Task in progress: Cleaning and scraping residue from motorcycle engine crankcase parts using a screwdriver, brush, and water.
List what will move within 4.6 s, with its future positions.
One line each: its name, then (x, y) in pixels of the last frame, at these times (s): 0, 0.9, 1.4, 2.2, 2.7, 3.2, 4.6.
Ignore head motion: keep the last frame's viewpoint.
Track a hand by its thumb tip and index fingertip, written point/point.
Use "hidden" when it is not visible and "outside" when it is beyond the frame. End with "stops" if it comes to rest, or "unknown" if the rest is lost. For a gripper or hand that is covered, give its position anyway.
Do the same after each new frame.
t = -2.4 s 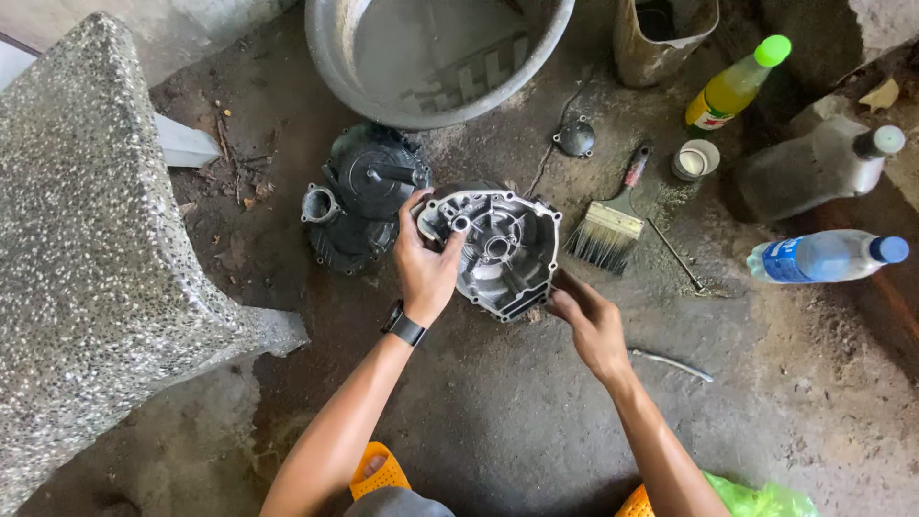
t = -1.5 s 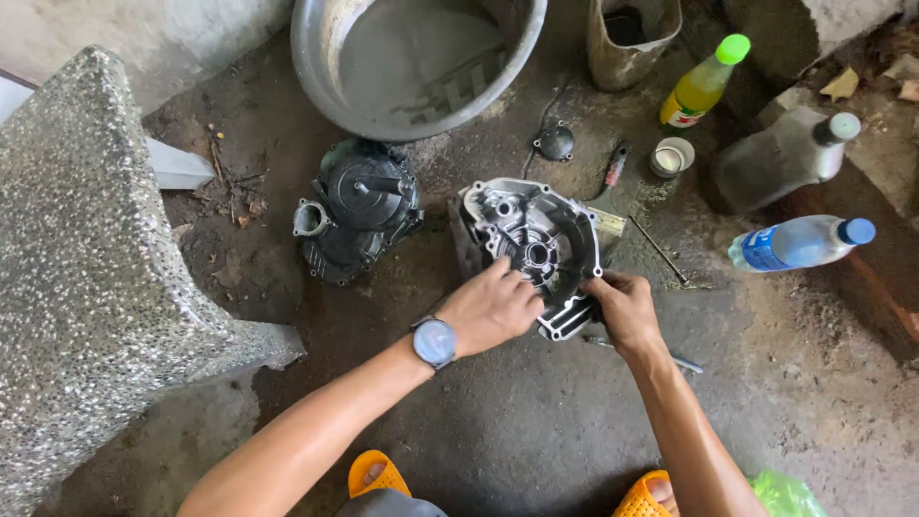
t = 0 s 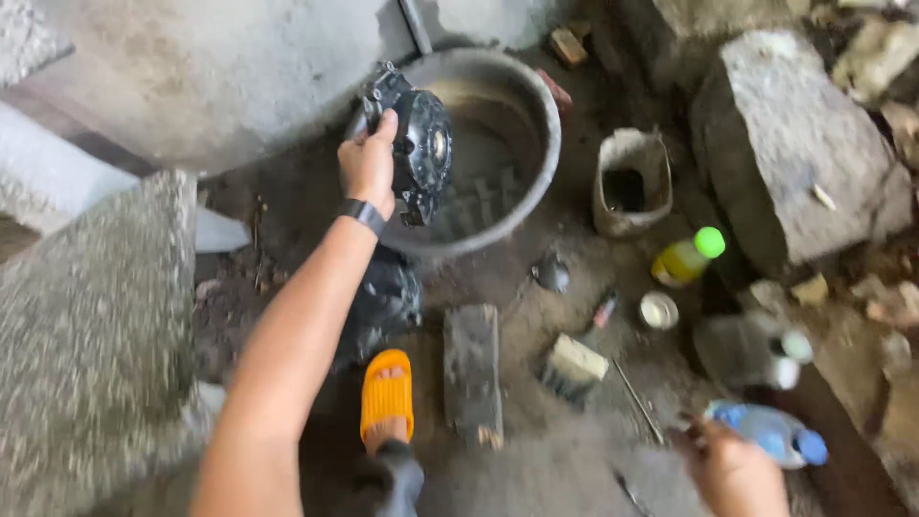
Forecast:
black and silver crankcase cover: (412, 144) (407, 109) (439, 117) (409, 78) (416, 63) (402, 79) (416, 78)
left hand: (389, 112)/(392, 110) (380, 99)/(386, 109) (418, 109)/(419, 108) (425, 116)/(432, 120) (394, 96)/(420, 83) (401, 95)/(405, 96) (422, 71)/(395, 50)
right hand: (685, 439)/(690, 417) outside (327, 2)/outside (389, 55)/(408, 29) (370, 64)/(406, 37) (404, 65)/(400, 45) (433, 89)/(435, 102)

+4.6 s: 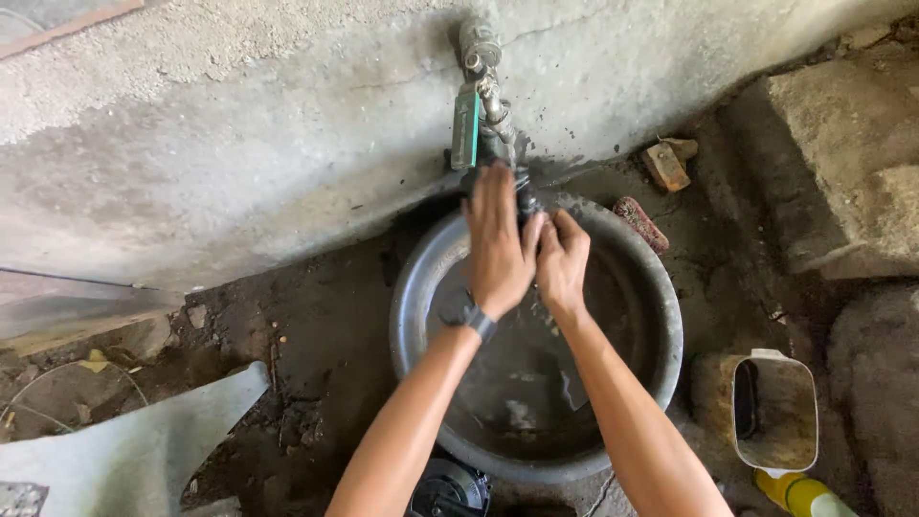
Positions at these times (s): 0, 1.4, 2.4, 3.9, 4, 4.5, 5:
black and silver crankcase cover: (523, 204) (527, 226) (498, 260) (521, 246) (523, 252) (509, 264) (556, 249)
left hand: (537, 211)/(503, 166) (496, 281)/(474, 237) (464, 290)/(451, 268) (501, 276)/(471, 242) (508, 273)/(476, 236) (498, 274)/(471, 275) (502, 278)/(503, 258)
right hand: (541, 214)/(539, 232) (575, 208)/(589, 205) (561, 201)/(575, 185) (537, 269)/(534, 269) (539, 273)/(533, 271) (524, 288)/(520, 293) (574, 281)/(576, 256)

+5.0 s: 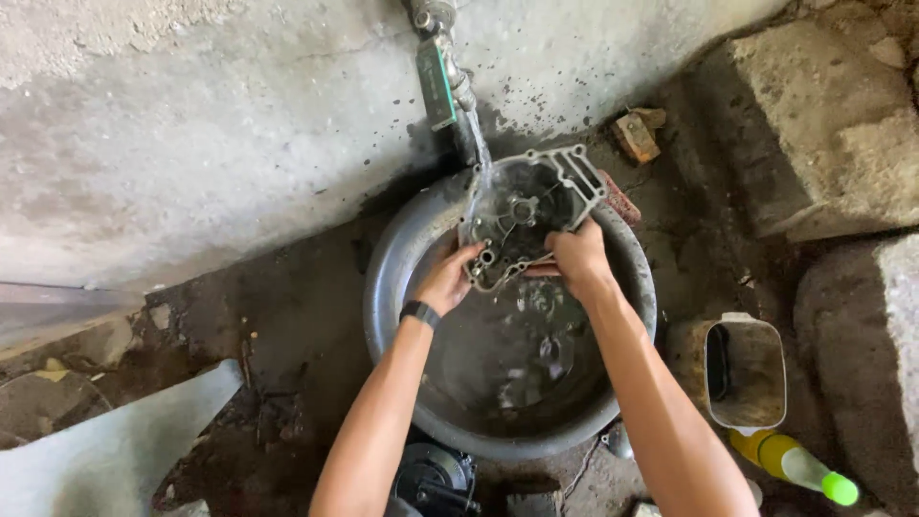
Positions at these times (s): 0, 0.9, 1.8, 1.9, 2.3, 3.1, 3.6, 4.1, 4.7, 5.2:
black and silver crankcase cover: (527, 213) (521, 172) (460, 205) (463, 211) (457, 208) (527, 204) (470, 235) (459, 250) (475, 240) (377, 316)
left hand: (476, 248)/(476, 228) (440, 195)/(434, 158) (438, 230)/(440, 219) (443, 249)/(442, 239) (446, 260)/(421, 235) (501, 188)/(493, 170) (429, 242)/(433, 245) (426, 259)/(426, 257) (466, 324)/(420, 246) (395, 345)/(337, 314)
right hand: (547, 242)/(547, 218) (516, 198)/(525, 182) (501, 203)/(506, 193) (496, 191)/(494, 197) (490, 230)/(486, 199) (560, 223)/(554, 197) (453, 102)/(454, 54) unknown

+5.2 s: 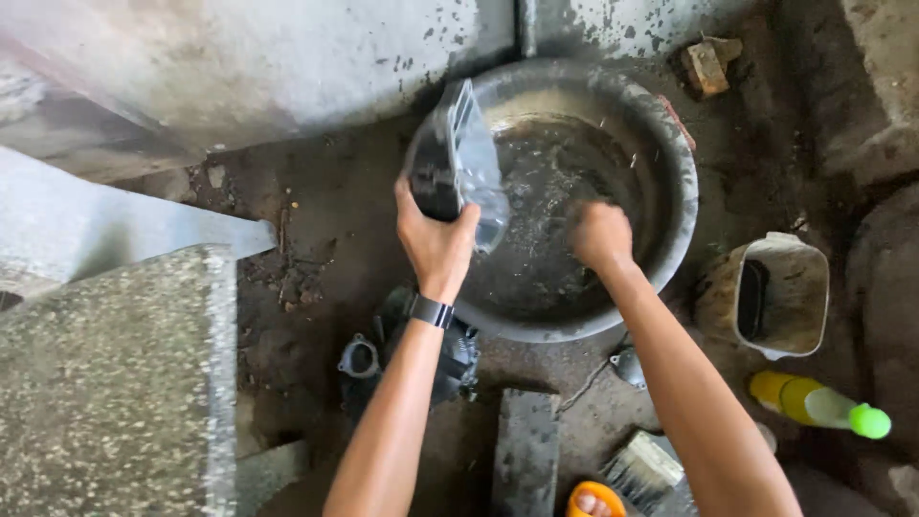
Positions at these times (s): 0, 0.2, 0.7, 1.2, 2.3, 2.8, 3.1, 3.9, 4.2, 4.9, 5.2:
black and silver crankcase cover: (459, 169) (487, 216) (635, 271) (510, 410) (526, 424) (533, 411) (538, 419) (533, 405) (525, 398) stops
blue and white toothbrush: hidden hidden outside outside hidden outside outside (610, 515) (600, 513) (609, 474) (611, 483)
left hand: (471, 200)/(424, 162) (485, 234)/(462, 211) (632, 292)/(595, 254) (485, 434)/(480, 390) (499, 451)/(491, 386) (508, 436)/(501, 373) (513, 442)/(506, 380) (503, 432)/(499, 375) (495, 425)/(493, 369) (489, 431)/(487, 377) (490, 432)/(488, 378)
right hand: (579, 206)/(581, 207) (594, 221)/(602, 223) (659, 418)/(663, 412) outside (812, 273)/(811, 276) outside/(633, 501) (574, 497)/(572, 469) (555, 484)/(557, 453) (550, 486)/(550, 448) (556, 470)/(559, 424) (557, 470)/(559, 424)

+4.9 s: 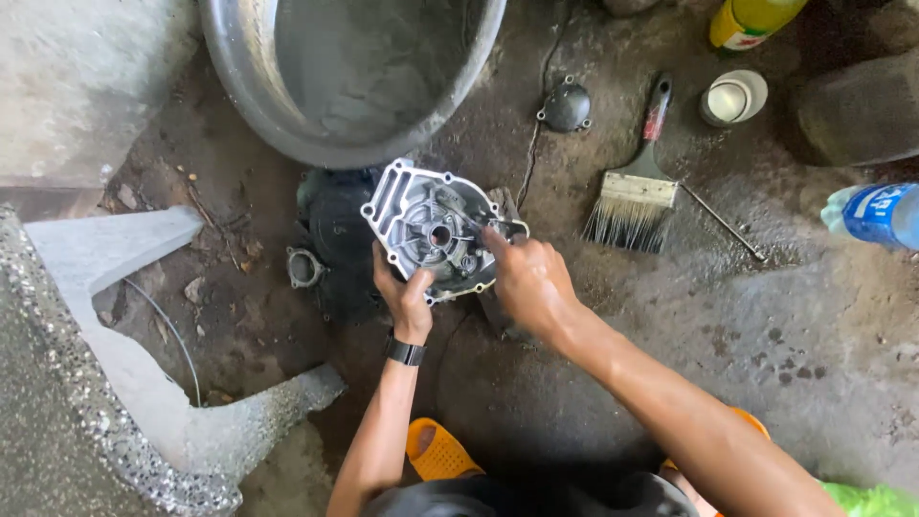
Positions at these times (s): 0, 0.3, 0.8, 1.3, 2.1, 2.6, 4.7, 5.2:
black and silver crankcase cover: (438, 233) (437, 233) (445, 232) (450, 233) (466, 247) (430, 254) hidden hidden
blue and white toothbrush: (478, 230) (485, 237) (560, 262) (543, 259) (625, 159) hidden (741, 204) (741, 204)
left hand: (420, 273)/(400, 232) (421, 274)/(402, 233) (429, 268)/(390, 220) (431, 270)/(397, 220) (454, 297)/(427, 249) (419, 291)/(378, 249) unknown
right hand: (510, 277)/(493, 237) (512, 277)/(494, 237) (579, 294)/(571, 279) (550, 272)/(543, 259) (650, 203)/(659, 208) outside unknown

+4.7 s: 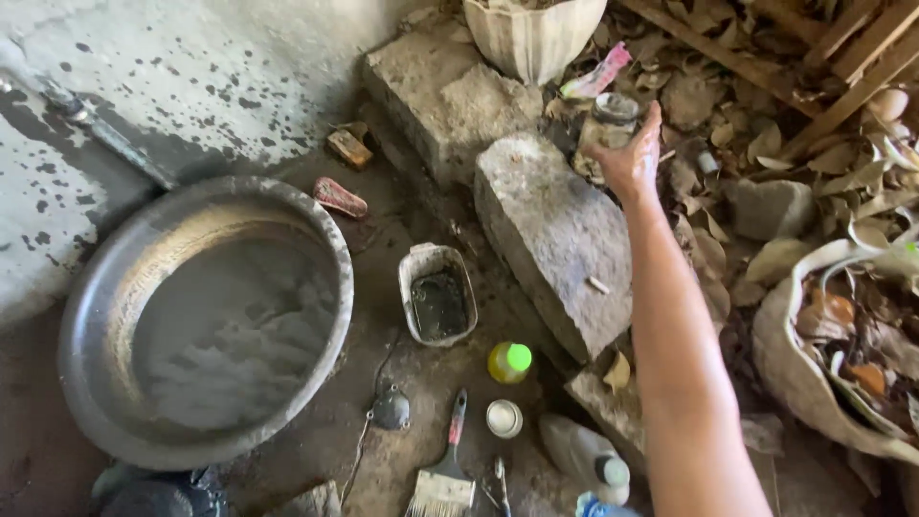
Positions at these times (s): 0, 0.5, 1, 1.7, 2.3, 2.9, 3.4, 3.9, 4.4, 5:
blue and white toothbrush: (503, 488) (503, 488) (503, 488) (503, 488) (503, 488) (503, 488) (503, 488) (503, 488) (536, 484) hidden
small dirty jar: (609, 129) (598, 101) outside outside outside (723, 162) (626, 91) hidden hidden hidden
right hand: (585, 147)/(656, 101) (571, 129)/(636, 79) outside outside outside/(412, 503) (675, 181)/(766, 134) (603, 111)/(651, 60) (624, 265)/(611, 245) outside (482, 290)/(490, 291)

